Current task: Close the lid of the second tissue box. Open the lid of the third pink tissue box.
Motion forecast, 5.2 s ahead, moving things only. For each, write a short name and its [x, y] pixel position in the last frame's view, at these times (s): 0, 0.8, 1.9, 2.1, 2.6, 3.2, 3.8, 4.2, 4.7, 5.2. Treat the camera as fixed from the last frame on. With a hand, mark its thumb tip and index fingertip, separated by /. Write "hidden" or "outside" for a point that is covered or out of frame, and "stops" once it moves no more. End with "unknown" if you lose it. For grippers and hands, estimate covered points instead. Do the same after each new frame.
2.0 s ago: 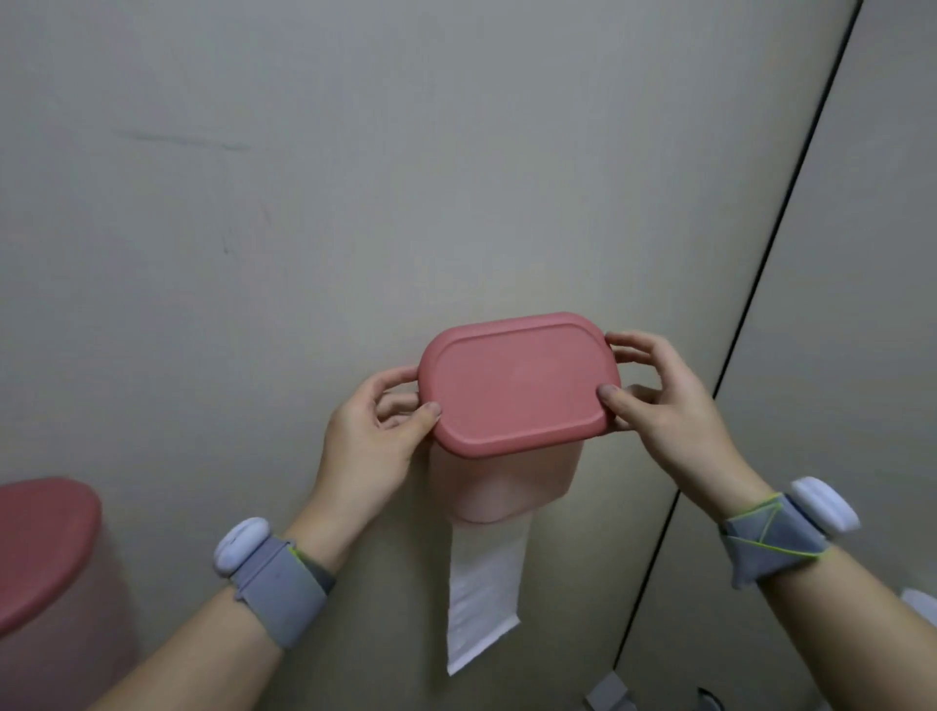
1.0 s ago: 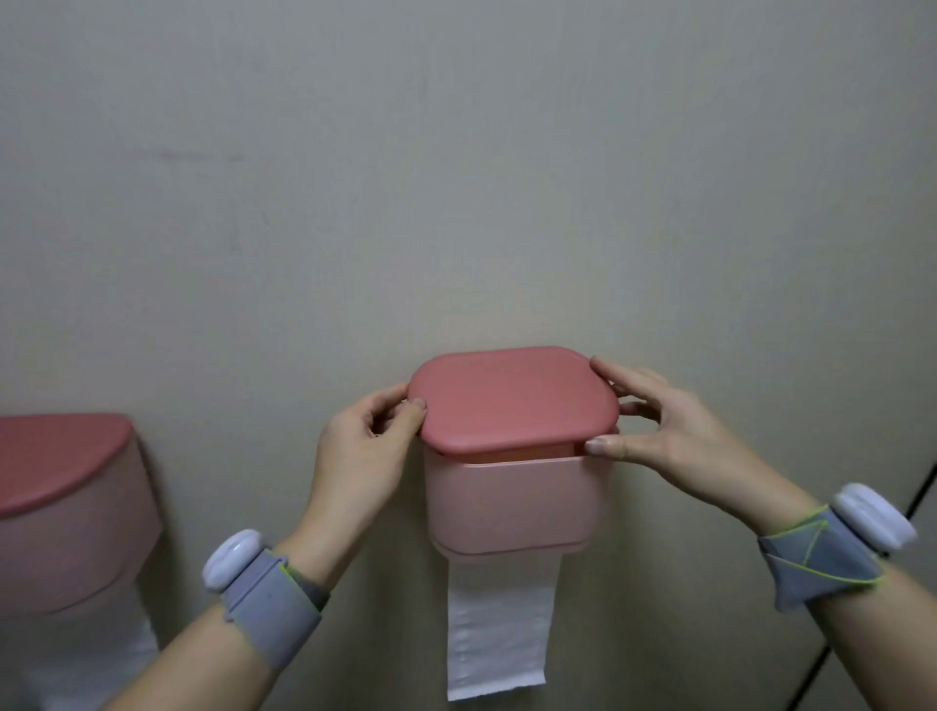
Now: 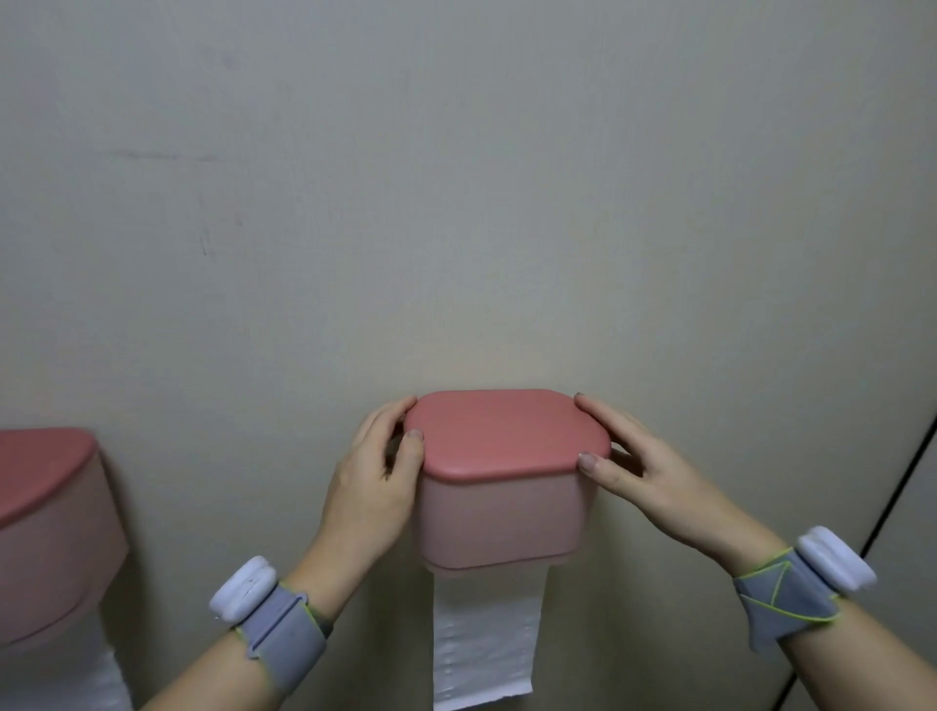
pink tissue box lid: [507, 432] [507, 435] [468, 443] stops
left hand: [417, 430]/[418, 398] [454, 446]/[451, 413] outside unknown

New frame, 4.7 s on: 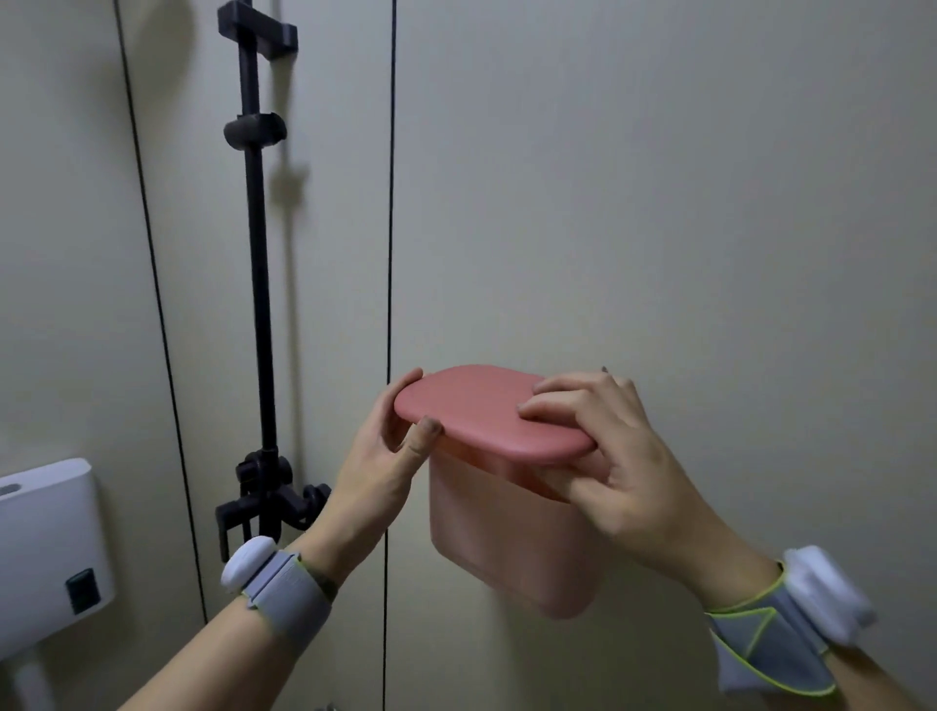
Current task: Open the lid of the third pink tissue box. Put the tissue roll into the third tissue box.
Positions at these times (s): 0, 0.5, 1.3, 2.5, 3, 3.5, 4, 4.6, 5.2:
pink tissue box lid: [492, 413] [127, 579] hidden hidden hidden hidden hidden hidden hidden
left hand: [448, 418]/[424, 370] [33, 578]/[67, 530] unknown
right hand: [535, 458]/[522, 414] [175, 537]/[159, 543] outside unknown

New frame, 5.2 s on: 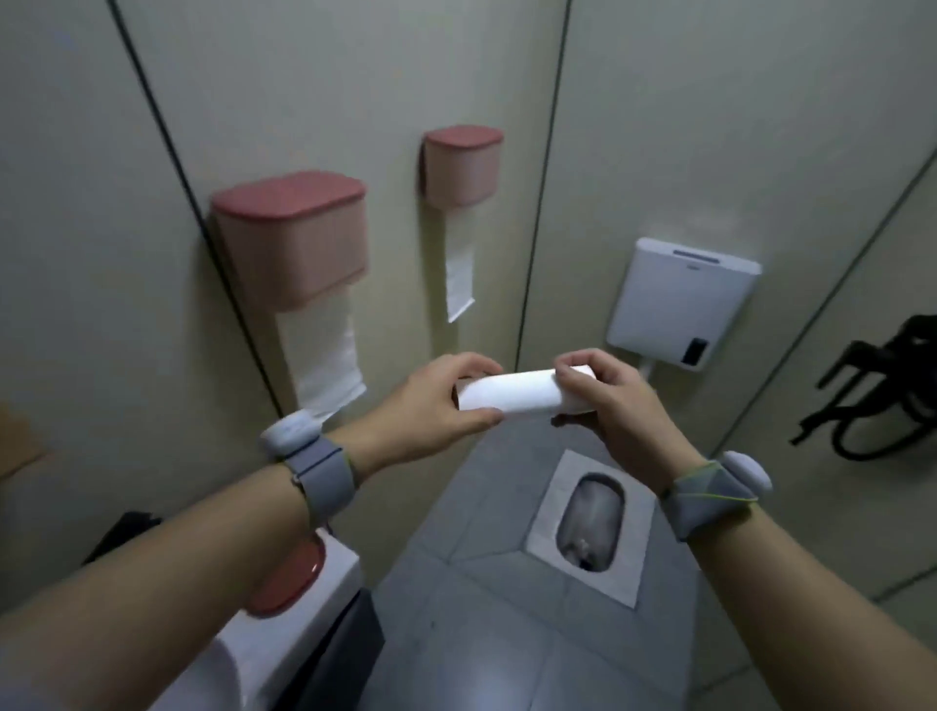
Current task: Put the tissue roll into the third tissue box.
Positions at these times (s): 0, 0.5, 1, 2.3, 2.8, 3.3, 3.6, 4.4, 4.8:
thin white tissue roll: [524, 391] [785, 302] outside outside outside outside outside hidden hidden
left hand: [499, 414]/[500, 375] [762, 294]/[766, 283] [928, 186]/outside outside outside outside outside unknown
right hand: [558, 373]/[555, 375] [850, 283]/[838, 278] outside outside outside outside outside unknown

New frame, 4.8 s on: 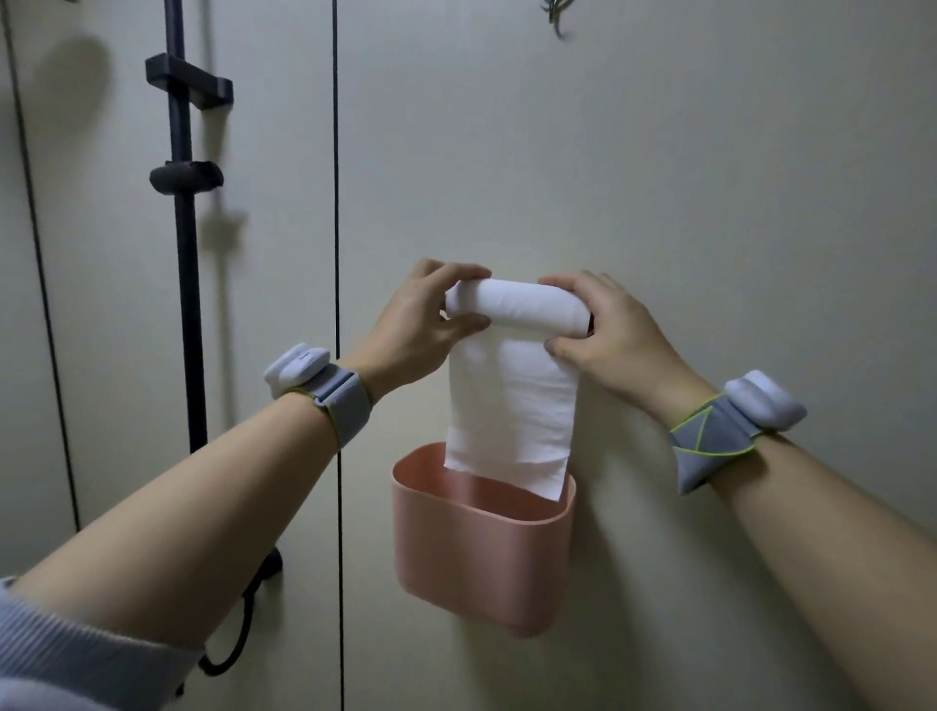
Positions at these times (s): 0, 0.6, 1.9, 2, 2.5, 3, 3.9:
thin white tissue roll: [517, 306] [480, 393] [507, 353] [505, 359] [512, 375] [515, 387] [516, 397]
left hand: [484, 317]/[489, 274] [447, 408]/[452, 375] [474, 360]/[473, 326] [471, 363]/[473, 329] [477, 371]/[476, 341] [479, 382]/[481, 351] [483, 392]/[486, 364]
right hand: [554, 344]/[542, 283] [500, 409]/[507, 407] [557, 356]/[535, 345] [530, 398]/[506, 393] [462, 501]/[448, 502] [461, 532]/[428, 539] [456, 549]/[433, 545]

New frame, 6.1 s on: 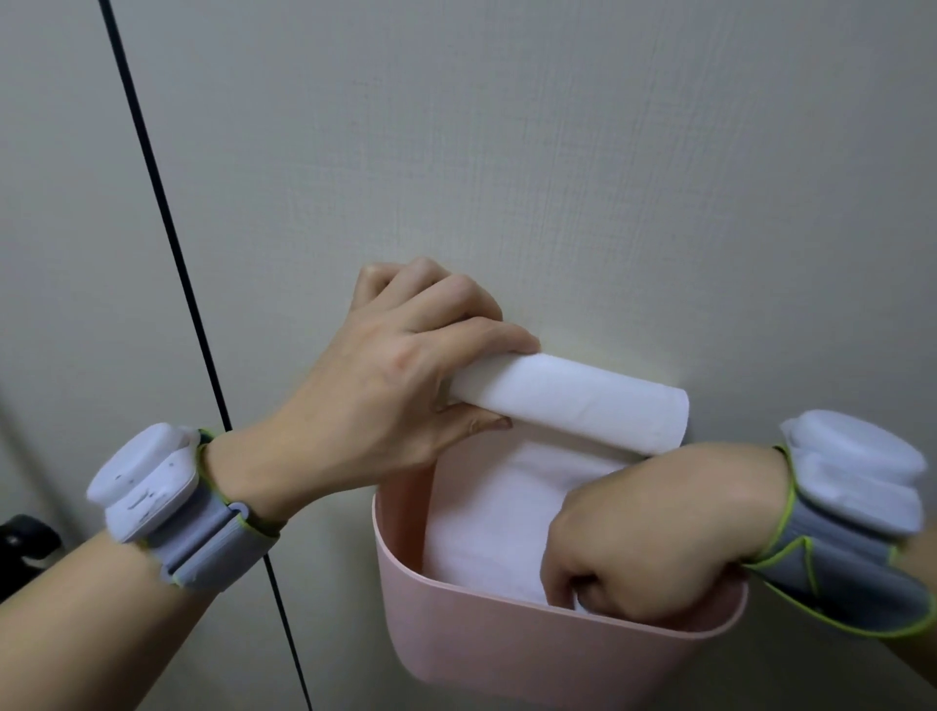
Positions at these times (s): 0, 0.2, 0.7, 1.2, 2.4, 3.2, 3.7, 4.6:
thin white tissue roll: [568, 399] [569, 381] [548, 418] [576, 445] [521, 520] [511, 574] hidden hidden
left hand: [525, 402]/[528, 339] [526, 409]/[519, 341] [509, 443]/[518, 367] [535, 477]/[545, 409] [406, 433]/[451, 433] [404, 428]/[447, 438] [359, 466]/[397, 447] unknown
right hand: [572, 572]/[540, 597] [551, 532]/[513, 561] [556, 472]/[547, 390] [571, 505]/[542, 410] [506, 586]/[484, 499] [531, 600]/[506, 543] [619, 551]/[554, 514] unknown

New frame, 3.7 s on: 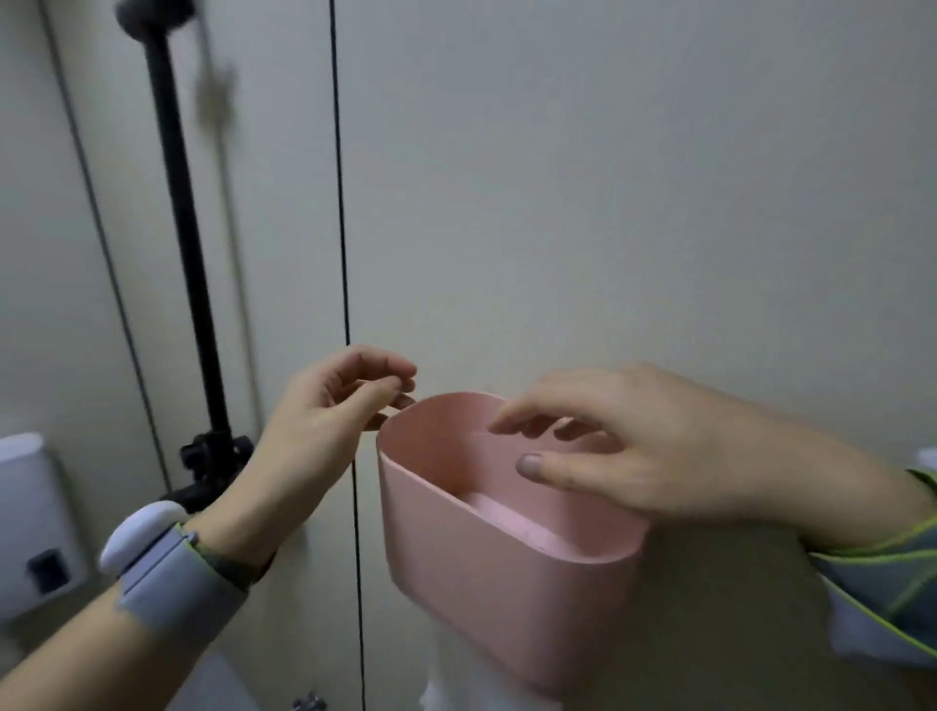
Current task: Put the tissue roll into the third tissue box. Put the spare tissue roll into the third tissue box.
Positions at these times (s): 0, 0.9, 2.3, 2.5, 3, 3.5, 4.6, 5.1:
wrapped spare tissue roll: hidden hidden hidden hidden hidden [85, 617] [520, 455] [487, 471]

